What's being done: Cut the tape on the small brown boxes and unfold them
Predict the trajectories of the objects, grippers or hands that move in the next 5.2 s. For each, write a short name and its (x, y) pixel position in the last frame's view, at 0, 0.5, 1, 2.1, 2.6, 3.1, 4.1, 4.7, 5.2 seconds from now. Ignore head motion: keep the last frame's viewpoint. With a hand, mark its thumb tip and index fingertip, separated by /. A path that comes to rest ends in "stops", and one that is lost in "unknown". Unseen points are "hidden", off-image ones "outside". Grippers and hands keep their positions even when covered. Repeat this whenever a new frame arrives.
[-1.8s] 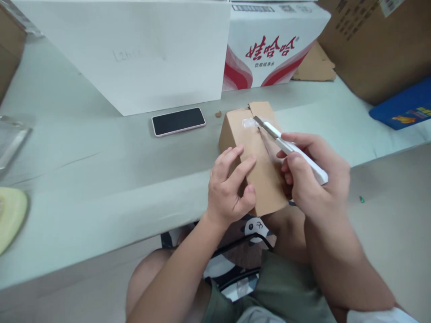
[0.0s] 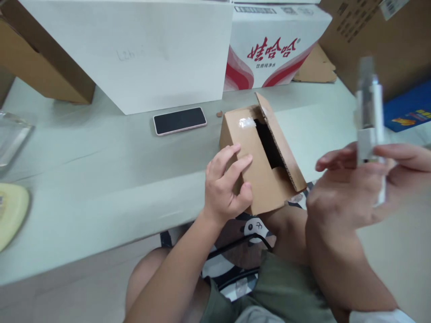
small brown cardboard box: (261, 157) (254, 154) (232, 140) (235, 147) (217, 173) (202, 153) hidden (311, 66) (311, 66)
white utility knife: (370, 130) (277, 140) hidden hidden hidden hidden hidden (270, 167) (270, 167)
left hand: (250, 184)/(254, 160) (231, 180)/(239, 155) (178, 156)/(198, 141) (177, 149)/(182, 146) (182, 153)/(173, 158) (145, 136)/(160, 144) (126, 145)/(157, 138) (142, 140)/(172, 145) (134, 143)/(165, 149)
right hand: (366, 163)/(362, 164) (285, 148)/(270, 149) (287, 148)/(273, 149) (289, 156)/(285, 146) (285, 158)/(286, 146) (277, 153)/(274, 155) unknown

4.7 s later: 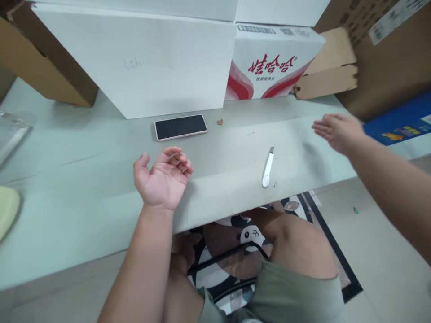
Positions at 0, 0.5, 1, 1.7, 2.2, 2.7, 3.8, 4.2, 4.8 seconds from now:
small brown cardboard box: (51, 58) (51, 58) (51, 58) (37, 56) (56, 102) (188, 188) (199, 189) (201, 188) (201, 183)
left hand: (145, 147)/(174, 152) (137, 149)/(167, 156) (81, 162)/(113, 163) (19, 178)/(65, 172) outside (14, 181)/(60, 154) (71, 159)/(117, 175) (82, 156)/(119, 177) (92, 159)/(125, 174)
right hand: (315, 117)/(323, 121) (287, 154)/(287, 146) unknown

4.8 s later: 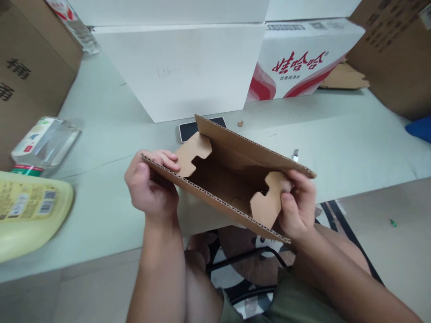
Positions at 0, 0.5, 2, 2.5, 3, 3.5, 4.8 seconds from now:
white utility knife: (295, 156) (295, 156) hidden hidden hidden hidden (301, 147)
small brown cardboard box: hidden hidden (284, 153) (287, 160) (295, 160) (336, 170) (303, 158)
left hand: (141, 161)/(164, 174) (196, 154)/(189, 142) unknown
right hand: (281, 195)/(293, 173) (298, 211)/(283, 192) (324, 200)/(325, 165) (290, 192)/(282, 176) (289, 192)/(280, 176) (309, 192)/(300, 173) (297, 164)/(294, 160)

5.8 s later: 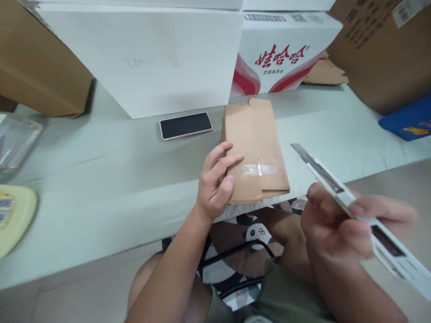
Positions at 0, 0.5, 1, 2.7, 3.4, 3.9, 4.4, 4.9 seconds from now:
white utility knife: (360, 218) (321, 211) hidden (328, 234) (285, 147) (279, 147) (279, 147) hidden
small brown cardboard box: (255, 151) (253, 152) (255, 152) (257, 152) (257, 151) (236, 139) (241, 141) (246, 138)
left hand: (232, 178)/(243, 158) (233, 178)/(243, 159) (234, 178)/(245, 158) (237, 177)/(246, 158) (231, 176)/(242, 156) (207, 160)/(215, 144) (216, 163)/(212, 139) (202, 152)/(209, 151)
right hand: (340, 213)/(327, 195) (305, 213)/(288, 189) unknown

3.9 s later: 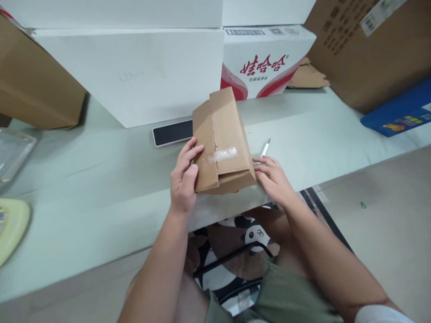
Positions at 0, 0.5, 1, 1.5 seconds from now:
small brown cardboard box: (222, 144) (229, 145) (233, 142) (227, 145)
left hand: (196, 164)/(204, 149) (204, 167)/(202, 144) (191, 157)/(200, 155) (187, 157)/(186, 153)
right hand: (255, 172)/(248, 173) (266, 170)/(259, 162) (256, 171)/(272, 148) (255, 171)/(271, 150)

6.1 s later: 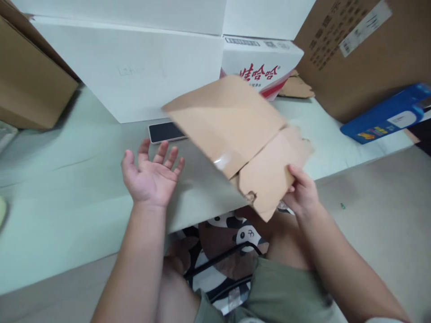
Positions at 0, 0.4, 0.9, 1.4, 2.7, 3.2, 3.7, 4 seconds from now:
small brown cardboard box: (242, 144) (269, 114) (292, 87) stops
small brown cardboard box: (32, 83) (32, 83) (32, 83) (32, 83) (216, 158) (231, 195) (222, 184) (222, 189)
left hand: (126, 145)/(148, 143) (142, 147)/(158, 149) (129, 145)/(147, 152) (49, 173)/(71, 178) outside (164, 176)/(163, 162) (177, 160)/(176, 151) (192, 175)/(188, 174)

